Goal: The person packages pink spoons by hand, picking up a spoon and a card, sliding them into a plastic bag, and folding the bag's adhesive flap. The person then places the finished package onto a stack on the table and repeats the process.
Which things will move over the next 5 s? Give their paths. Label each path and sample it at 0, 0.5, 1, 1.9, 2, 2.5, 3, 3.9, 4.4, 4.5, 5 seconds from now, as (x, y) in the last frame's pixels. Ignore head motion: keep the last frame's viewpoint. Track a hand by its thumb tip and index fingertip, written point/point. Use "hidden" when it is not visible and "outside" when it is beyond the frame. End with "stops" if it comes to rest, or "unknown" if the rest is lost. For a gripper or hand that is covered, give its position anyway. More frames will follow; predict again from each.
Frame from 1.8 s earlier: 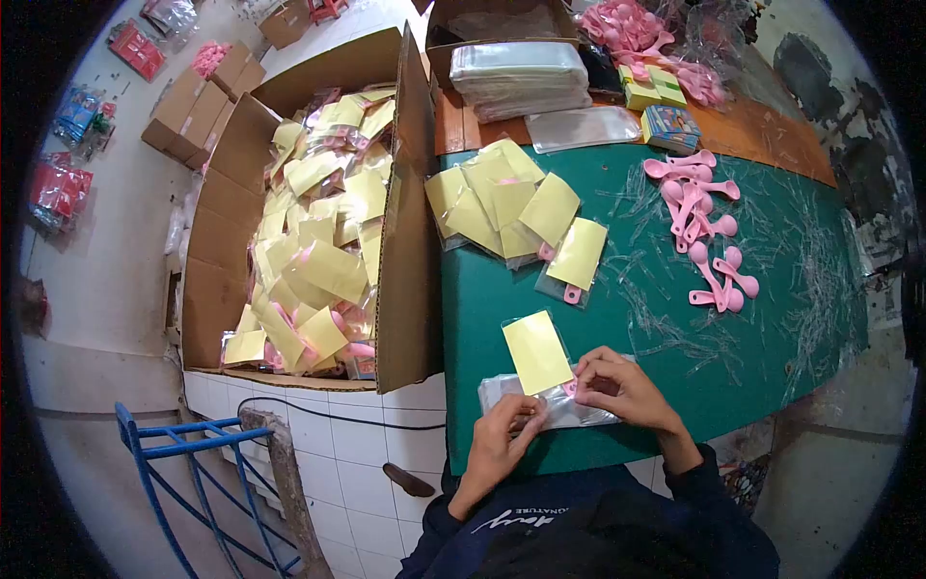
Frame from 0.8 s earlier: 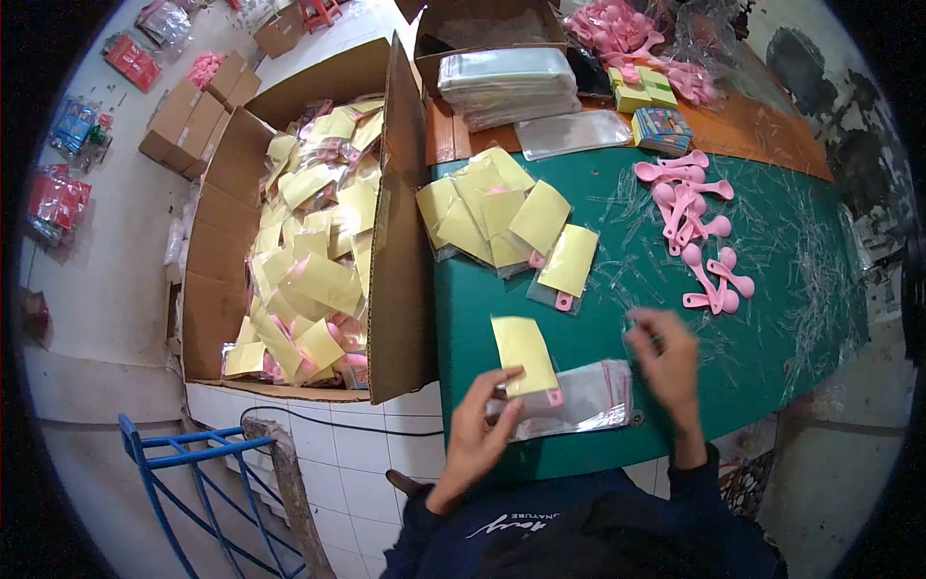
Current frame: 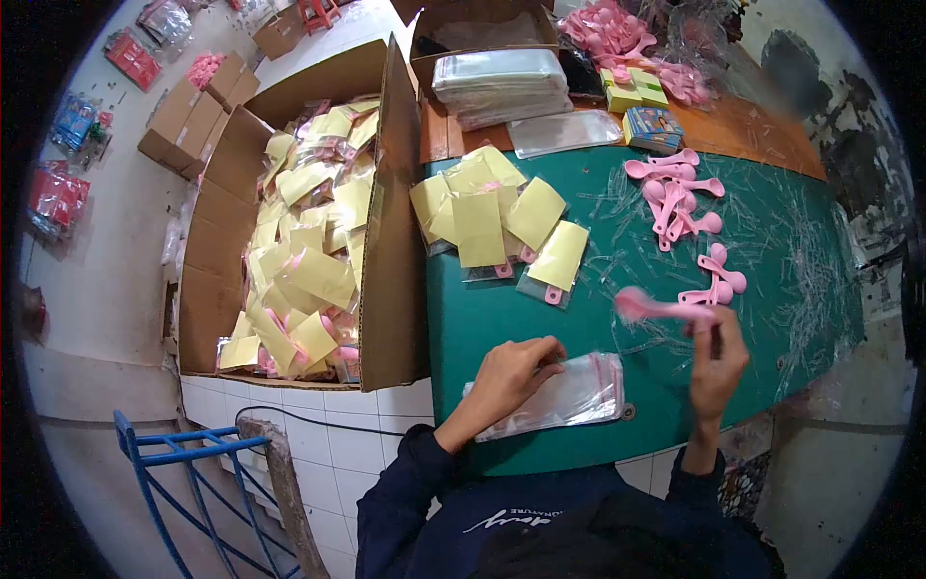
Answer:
pink plastic spoon: (666, 308) (624, 330) (574, 361) (495, 382) (497, 374) (515, 373) (540, 389) (560, 378) hidden hidden hidden
clear plastic bag: (557, 388) (551, 380) (557, 375) (503, 364) (510, 354) (528, 357) (550, 366) (564, 366) (529, 373) stops
picture card with yellow back: hidden hidden hidden (649, 125) (637, 126) (591, 308) (569, 355) (560, 358) (526, 346) stops
left hand: (561, 369)/(554, 357) (537, 363)/(531, 346) (561, 358)/(575, 340) (483, 348)/(514, 344) (491, 333)/(519, 331) (525, 327)/(546, 328) (554, 355)/(560, 316) (525, 376)/(505, 313) (524, 411)/(502, 362) (523, 419)/(505, 371) (519, 410)/(504, 369)
right hand: (697, 322)/(698, 310) (663, 322)/(670, 306) (600, 339)/(608, 314) (674, 112)/(682, 113) (648, 117)/(653, 105) (621, 302)/(622, 278) (589, 359)/(590, 337) (595, 359)/(604, 349) (557, 419)/(550, 398) (550, 430)/(547, 410) (544, 430)/(540, 416)

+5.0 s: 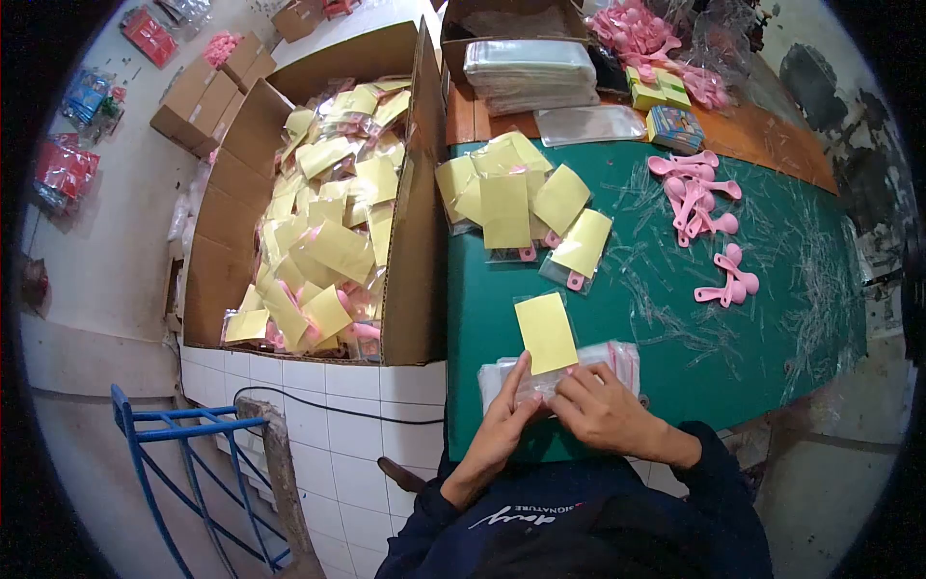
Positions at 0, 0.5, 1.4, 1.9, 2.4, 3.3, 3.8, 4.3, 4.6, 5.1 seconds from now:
clear plastic bag: (548, 355) (551, 349) (556, 355) (550, 346) (548, 346) (536, 218) stops
picture card with yellow back: (546, 333) (549, 331) (549, 336) (547, 341) (547, 342) (536, 213) stops
pink plastic spoon: (719, 292) (719, 292) (719, 292) (719, 292) (719, 292) (761, 261) (680, 314) (637, 330) (620, 340) (616, 324)
clear plastic bag: hidden hidden hidden hidden hidden (580, 376) (585, 367) (583, 367) (591, 367) (595, 344)
left hand: (538, 394)/(523, 353) (550, 401)/(528, 347) (544, 412)/(542, 383) (542, 389)/(534, 385) (541, 388)/(533, 362) (584, 357)/(580, 340) (582, 350)/(573, 334) (581, 357)/(584, 335) (588, 355)/(594, 327) (588, 323)/(605, 321)
right hand: (563, 415)/(561, 400) (572, 426)/(572, 411) (588, 392)/(591, 378) (581, 369)/(589, 367) (579, 373)/(578, 346) (768, 263)/(767, 260) (700, 302)/(700, 285) (655, 316)/(664, 292) (631, 333)/(637, 304) (631, 325)/(631, 296)

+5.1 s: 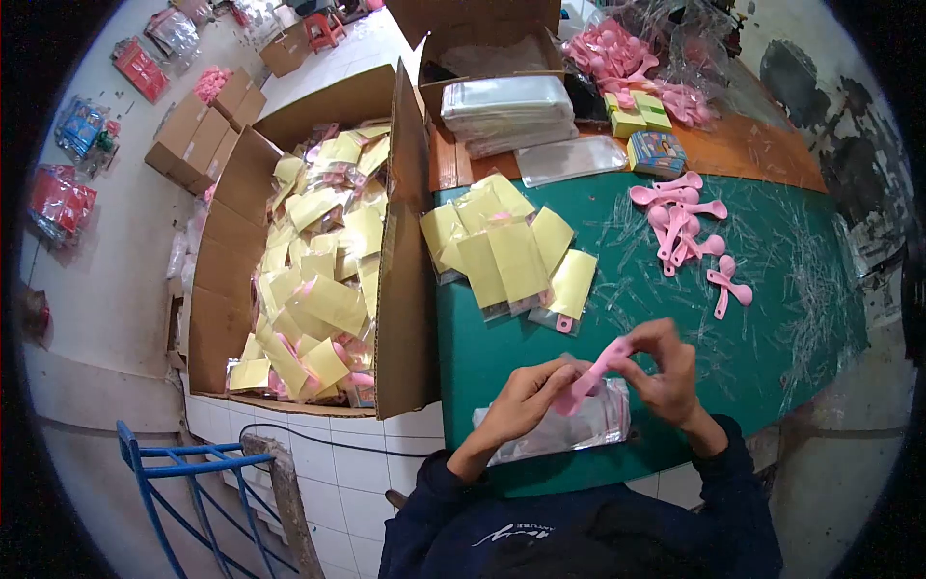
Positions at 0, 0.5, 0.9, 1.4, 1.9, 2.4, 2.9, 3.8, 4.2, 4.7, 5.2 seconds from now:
pink plastic spoon: (592, 376) (537, 414) (526, 402) (551, 426) (570, 417) (566, 407) hidden hidden (562, 414) (562, 424) (564, 424)
clear plastic bag: (579, 388) (546, 401) (538, 374) (566, 398) (578, 404) (579, 388) (546, 401) (540, 402) (542, 395) (543, 404) (544, 396)
picture card with yellow back: hidden (652, 150) (614, 220) (593, 384) (586, 391) (584, 379) (543, 377) (541, 380) (541, 373) (541, 384) (543, 390)
left hand: (570, 369)/(588, 364) (524, 389)/(560, 368) (517, 345)/(549, 343) (568, 376)/(580, 339) (586, 396)/(563, 328) (530, 411)/(518, 350) (527, 422)/(507, 374) (527, 447)/(517, 406) (521, 440)/(536, 415) (529, 453)/(547, 443) (537, 441)/(528, 435)
right hand: (610, 372)/(609, 343) (666, 142)/(674, 146) (646, 214)/(640, 197) (612, 373)/(603, 353) (588, 402)/(587, 387) (617, 387)/(624, 382) (572, 425)/(569, 398) (545, 466)/(549, 453) (683, 403)/(681, 387) (568, 445)/(571, 420) (573, 433)/(577, 425)

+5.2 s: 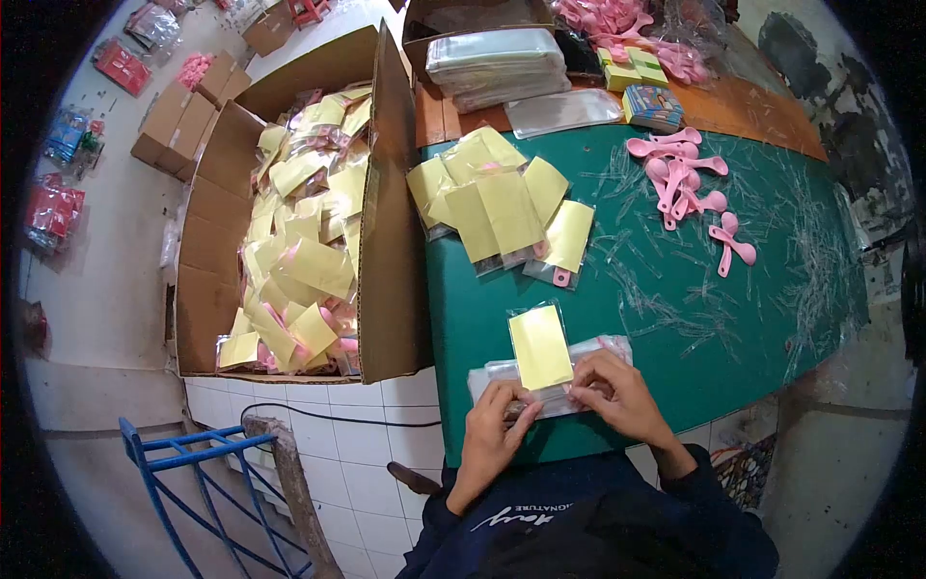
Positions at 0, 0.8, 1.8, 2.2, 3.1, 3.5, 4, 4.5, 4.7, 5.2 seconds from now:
clear plastic bag: (543, 355) (538, 354) hidden hidden (525, 216) stops
picture card with yellow back: (541, 347) (537, 348) hidden hidden (525, 211) stops
pink plastic spoon: (728, 243) (728, 243) (733, 238) (777, 225) (633, 322) (595, 336) (560, 352) (508, 390) (528, 381) (525, 356)
clear plastic bag: hidden hidden (584, 381) (584, 381) (567, 365) (570, 357) (559, 332) (513, 383) (538, 361) (532, 335)
picture card with yellow back: hidden hidden hidden hidden hidden hidden hidden (648, 105) (654, 103) (615, 217)
left hand: (536, 404)/(527, 398) (533, 403)/(518, 364) (555, 351)/(553, 302) (571, 363)/(572, 343) (554, 350)/(540, 321) (563, 347)/(566, 310) (549, 314)/(578, 323) (481, 375)/(518, 372) (507, 344)/(542, 338) (525, 302)/(552, 305)
right hand: (574, 395)/(579, 386) (575, 375)/(575, 354) (734, 260)/(741, 260) (792, 220)/(790, 231) (671, 308)/(687, 286) (617, 313)/(636, 283) (660, 255)/(609, 248) (672, 97)/(680, 96) (677, 90)/(684, 90) (643, 197)/(643, 174)

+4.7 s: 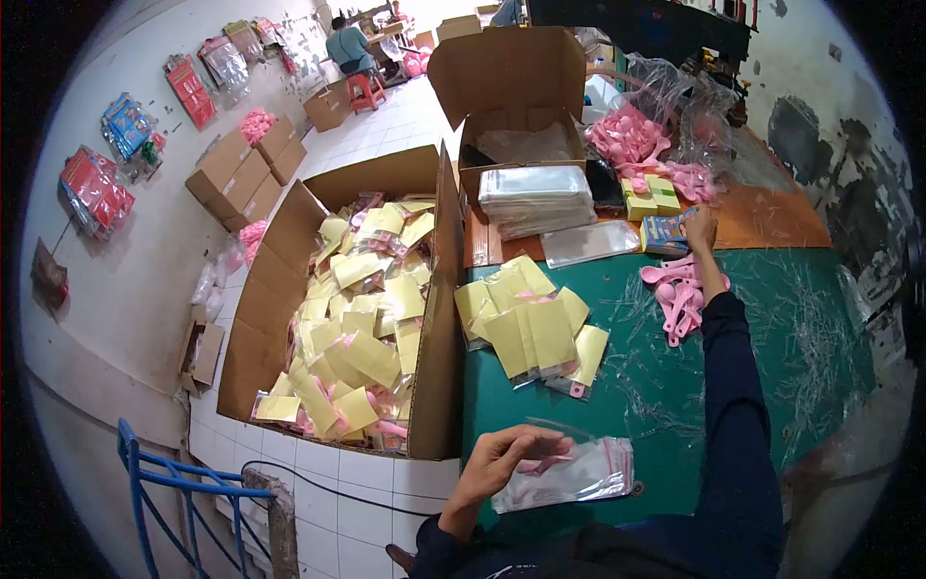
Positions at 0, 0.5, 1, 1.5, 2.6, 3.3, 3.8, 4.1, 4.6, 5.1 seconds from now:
pink plastic spoon: (543, 463) (539, 447) (536, 456) (537, 457) (573, 461) (556, 458) (558, 469) (554, 471) (562, 474) (571, 481)
clear plastic bag: (551, 447) (549, 430) (545, 440) (545, 443) (580, 448) (544, 447) (545, 452) (542, 458) (550, 462) (551, 460)
picture card with yellow back: (667, 229) (618, 343) (616, 381) (602, 396) (582, 437) (544, 421) (545, 431) (544, 432) (547, 439) (550, 453)
left hand: (529, 435)/(556, 433) (545, 406)/(566, 409) (548, 418)/(566, 421) (546, 416)/(563, 420) (533, 463)/(538, 419) (532, 498)/(522, 460) (539, 494)/(529, 455) (532, 494)/(542, 471) (527, 508)/(543, 504) (545, 506)/(539, 499)
right hand: (687, 214)/(693, 213) (638, 328)/(641, 310) (642, 367)/(647, 358) (626, 381)/(629, 374) (607, 437)/(611, 427) (553, 506)/(551, 488) (547, 518)/(549, 507) (673, 450)/(672, 435) (571, 489)/(574, 478) (579, 488)/(583, 485)

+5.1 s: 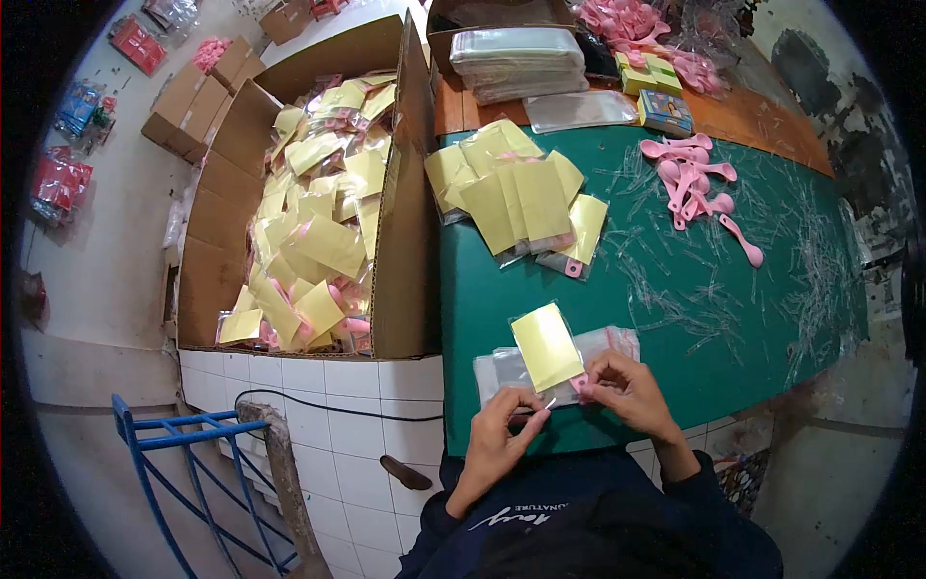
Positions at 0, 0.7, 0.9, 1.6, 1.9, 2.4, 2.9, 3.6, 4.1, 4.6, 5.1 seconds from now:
clear plastic bag: (550, 355) (546, 353) (555, 353) (546, 184) (510, 166) (559, 93) (192, 83) hidden hidden hidden hidden
picture card with yellow back: (547, 346) (543, 346) (554, 346) (549, 177) (510, 160) (559, 84) (191, 75) hidden hidden hidden hidden
bunch of yellow spoon packages: (515, 193) (515, 193) (515, 193) (502, 186) (506, 192) (541, 127) (229, 128) (305, 165) stops
packaged spoon with yellow card: hidden hidden hidden hidden hidden (434, 189) (434, 189) (495, 156) (449, 156) (348, 162) (348, 162)
pink plastic spoon: hidden hidden hidden hidden hidden hidden hidden hidden hidden (693, 199) (631, 316)
clear plastic bag: hidden hidden hidden (560, 372) (560, 372) (560, 372) (560, 372) (560, 372) (560, 372) (571, 367) (569, 343)
left hand: (544, 412)/(537, 404) (538, 401)/(532, 371) (538, 399)/(535, 357) (471, 153)/(437, 164) (477, 163)/(455, 160) (549, 121)/(477, 81) (168, 126)/(154, 125) (461, 376)/(450, 332) (572, 359)/(575, 331) (575, 339)/(577, 324) (560, 323)/(554, 317)
right hand: (584, 390)/(588, 386) (581, 374)/(579, 357) (577, 372)/(573, 372) (546, 210)/(557, 203) (518, 191)/(527, 193) (576, 135)/(570, 138) (206, 106)/(237, 88) (473, 149)/(498, 127) (504, 133)/(501, 111) (684, 194)/(681, 181) (651, 301)/(656, 278)

